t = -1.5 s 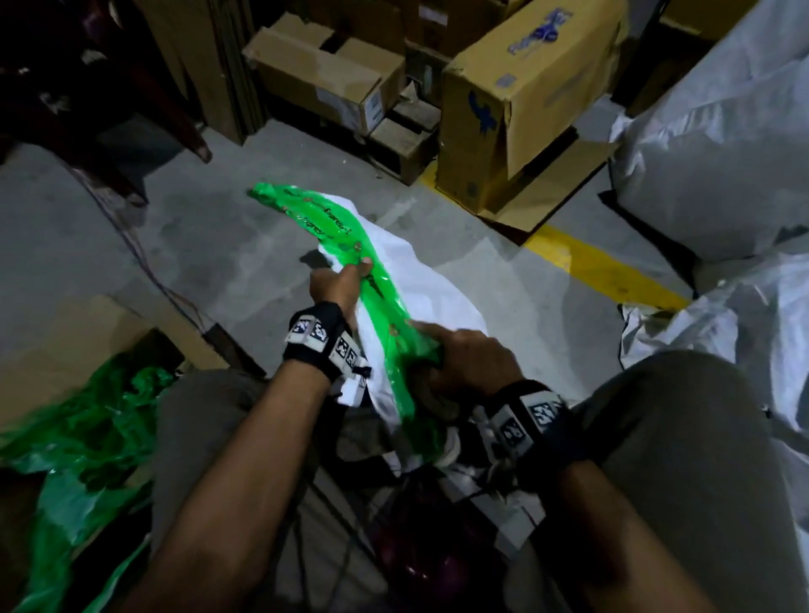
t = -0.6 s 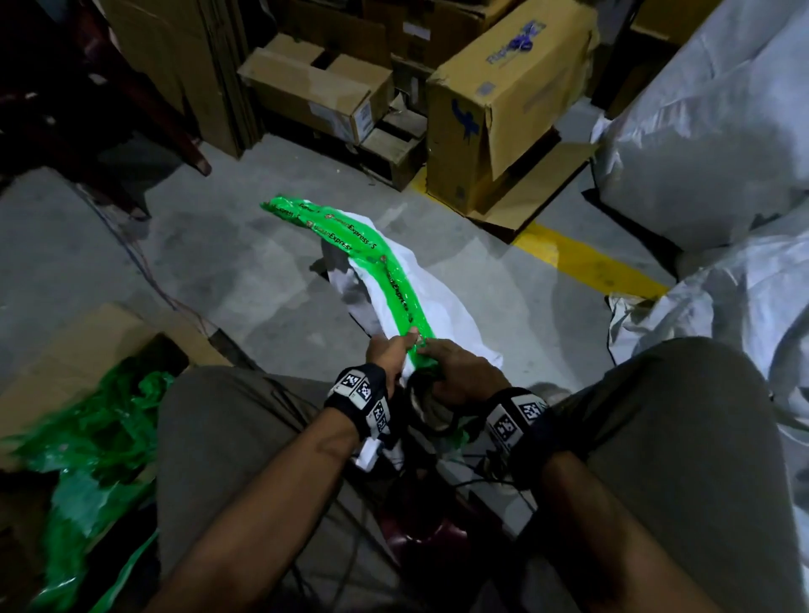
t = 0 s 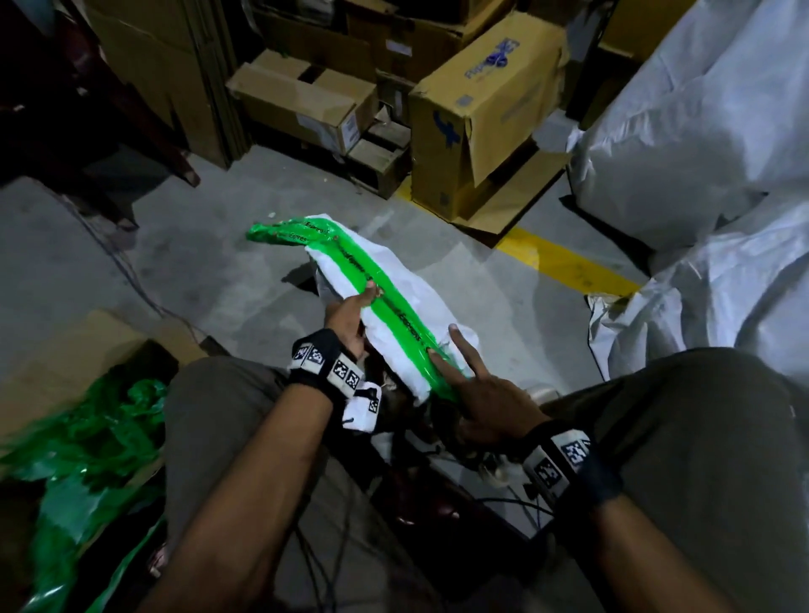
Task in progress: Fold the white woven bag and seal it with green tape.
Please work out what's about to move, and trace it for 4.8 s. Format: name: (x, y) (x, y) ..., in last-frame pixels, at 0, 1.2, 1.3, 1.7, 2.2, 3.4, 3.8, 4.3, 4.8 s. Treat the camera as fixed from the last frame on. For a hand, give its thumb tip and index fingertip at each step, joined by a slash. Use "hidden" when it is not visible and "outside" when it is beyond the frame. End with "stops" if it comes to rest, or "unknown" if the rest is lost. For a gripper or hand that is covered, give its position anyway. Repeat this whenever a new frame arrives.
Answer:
white woven bag with green tape: (386, 301) (395, 291) (395, 295) (404, 309) (402, 307) (399, 287) (420, 207) (417, 222) (415, 238)
green tape roll: (458, 417) (483, 402) (480, 399) (494, 402) (492, 387) (470, 382) (484, 264) (489, 289) (494, 315)
blue-handled scissors: (494, 59) (494, 59) (494, 59) (494, 59) (494, 59) (494, 59) (494, 59) (516, 131) (541, 211)
left hand: (383, 290)/(386, 288) (451, 326)/(445, 323) (461, 326)/(456, 331) (514, 352)/(511, 354) (505, 332)/(489, 349) (485, 345)/(483, 323) (493, 232)/(499, 227) unknown
right hand: (459, 420)/(433, 353) (496, 399)/(480, 340) (494, 401)/(488, 341) (512, 387)/(500, 336) (486, 402)/(499, 335) (498, 318)/(497, 298) (492, 118)/(491, 119) unknown

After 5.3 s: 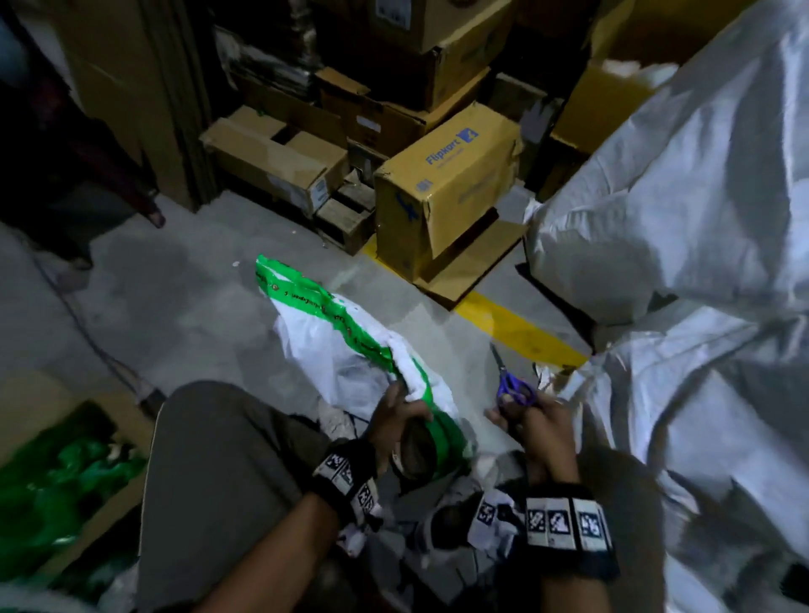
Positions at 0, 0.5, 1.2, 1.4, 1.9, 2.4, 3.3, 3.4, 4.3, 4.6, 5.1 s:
white woven bag with green tape: (354, 354) (319, 428) (350, 385) (350, 380) (342, 369) (342, 369) (362, 382) (361, 385) (361, 387) (363, 390) (376, 376)
green tape roll: (430, 445) (370, 500) (361, 475) (360, 474) (334, 473) (335, 477) (339, 495) (342, 499) (336, 502) stops
blue-handled scissors: (509, 382) (422, 431) (437, 413) (425, 399) (338, 402) (345, 382) (410, 450) (404, 444) (383, 453) (386, 459) (390, 474)
left hand: (437, 414)/(433, 392) (358, 461)/(341, 446) (352, 432)/(366, 444) (352, 437)/(365, 441) (333, 432)/(348, 441) (341, 442)/(346, 430) (354, 471)/(358, 442) (358, 477)/(358, 442) (350, 477)/(353, 442) (348, 480)/(352, 439) (346, 490)/(350, 437)
right hand: (503, 402)/(502, 395) (415, 438)/(406, 450) (410, 452)/(419, 448) (398, 413)/(401, 429) (311, 417)/(312, 433) (311, 401)/(323, 405) (393, 481)/(386, 470) (393, 468)/(397, 465) (383, 488)/(390, 474) (378, 488)/(393, 474) (379, 499)/(392, 488)

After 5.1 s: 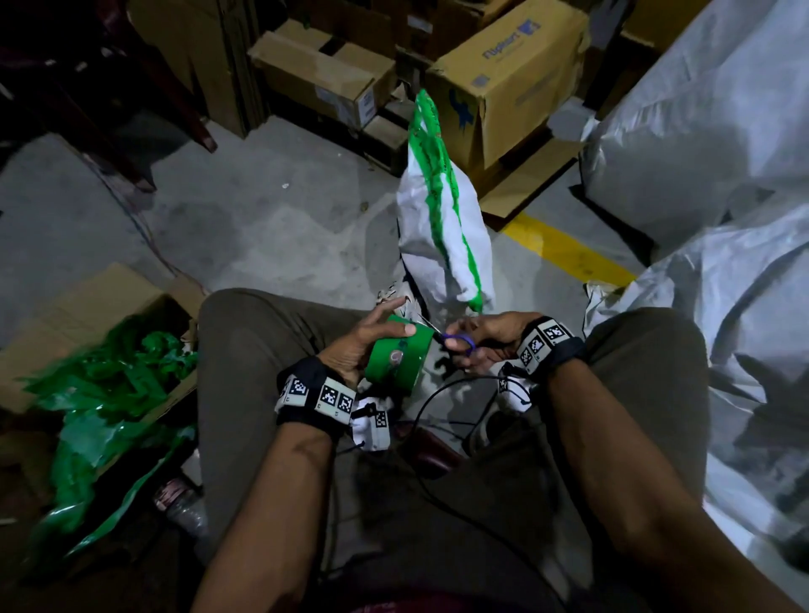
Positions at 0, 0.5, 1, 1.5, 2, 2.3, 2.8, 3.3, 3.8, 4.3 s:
green tape roll: (398, 354) (395, 311) (463, 298) (468, 301) (440, 304) (443, 278) (449, 190) (442, 88) (431, 71) (498, 33)
blue-handled scissors: (449, 337) (439, 296) (502, 276) (487, 297) (457, 278) (473, 281) (488, 231) (478, 63) (481, 74) (481, 74)
left hand: (413, 331)/(411, 301) (392, 279)/(398, 287) (469, 257)/(488, 255) (479, 282)/(496, 279) (454, 285)/(475, 285) (453, 249)/(471, 252) (457, 184)/(478, 195) (459, 87)/(447, 110) (441, 62)/(420, 90) (434, 57)/(434, 76)
right hand: (442, 346)/(453, 346) (433, 316)/(448, 308) (494, 284)/(486, 277) (499, 314)/(500, 308) (470, 325)/(466, 318) (468, 288)/(467, 279) (482, 244)/(486, 232) (482, 64)/(483, 63) (451, 72)/(449, 74) (510, 26)/(519, 38)

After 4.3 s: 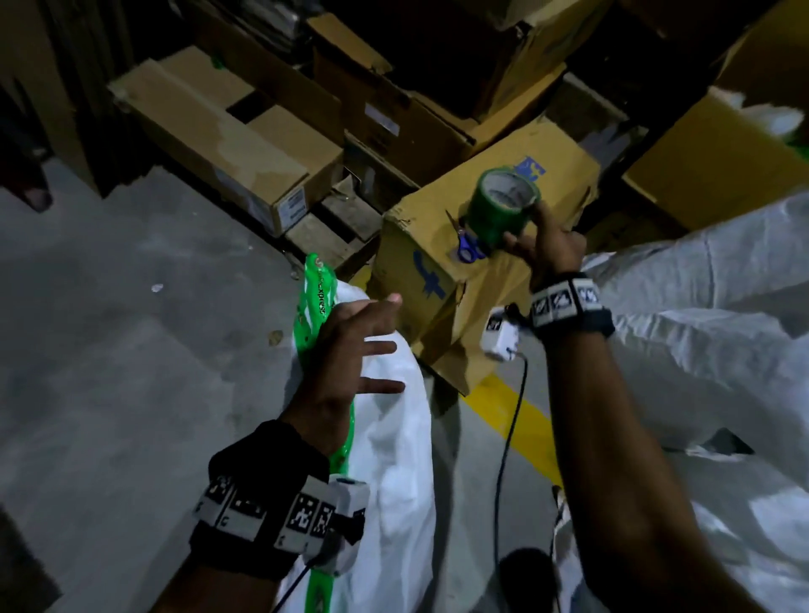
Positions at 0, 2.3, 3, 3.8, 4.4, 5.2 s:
white woven bag with green tape: (379, 442) outside outside outside outside outside
green tape roll: (502, 209) (509, 232) stops
left hand: (399, 306)/(393, 301) outside outside outside outside outside
right hand: (523, 207)/(532, 225) outside outside outside outside outside

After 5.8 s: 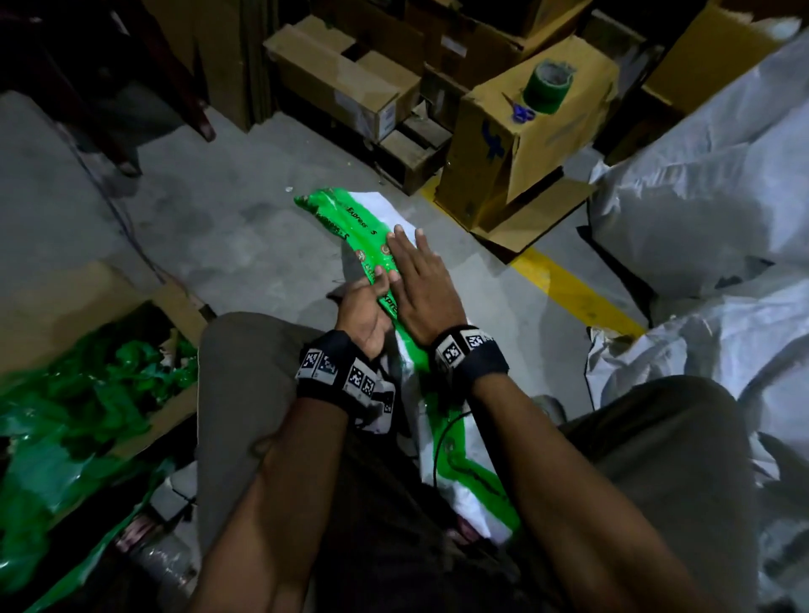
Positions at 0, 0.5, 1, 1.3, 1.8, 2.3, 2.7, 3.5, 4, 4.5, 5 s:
white woven bag with green tape: (417, 360) (418, 361) (428, 361) (431, 358) (417, 350) (431, 338) (465, 293) (512, 303) (507, 326) (495, 327) (502, 330)
left hand: (388, 278)/(400, 266) (385, 267)/(400, 259) (399, 276)/(415, 272) (387, 255)/(403, 263) (359, 251)/(363, 236) (415, 271)/(391, 205) (461, 220)/(458, 205) (482, 277)/(473, 285) (496, 332)/(487, 315) (464, 342)/(489, 334) (474, 348)/(501, 334)
right hand: (395, 272)/(394, 237) (393, 302)/(393, 260) (395, 324)/(409, 269) (405, 321)/(405, 253) (387, 316)/(377, 241) (468, 348)/(471, 314) (540, 219)/(523, 193) (466, 399)/(487, 351) (479, 410)/(484, 361) (463, 363)/(471, 343) (470, 360)/(462, 338)

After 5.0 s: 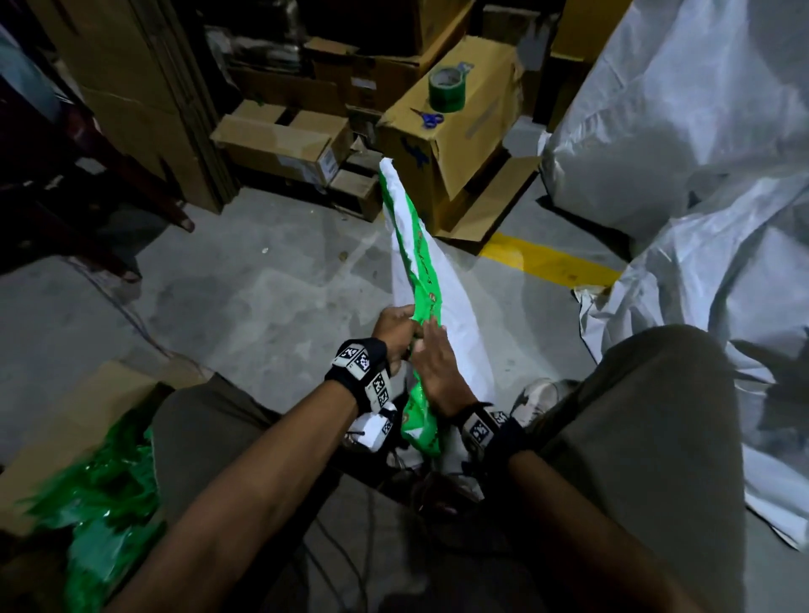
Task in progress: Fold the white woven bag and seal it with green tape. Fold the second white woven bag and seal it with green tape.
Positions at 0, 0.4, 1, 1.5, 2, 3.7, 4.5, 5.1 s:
white woven bag with green tape: (440, 316) (432, 323) (432, 320) (425, 312) (420, 329) (384, 204) (409, 193) (389, 195)
left hand: (418, 340)/(439, 320) (411, 353)/(433, 333) (438, 287)/(398, 290) (421, 301)/(425, 281) (404, 326)/(415, 299) unknown
right hand: (417, 351)/(410, 334) (418, 331)/(432, 305) (438, 345)/(424, 316) (410, 286)/(418, 260) (400, 313)/(408, 286) (491, 217)/(490, 197) (470, 215)/(481, 183) (582, 248)/(577, 243)

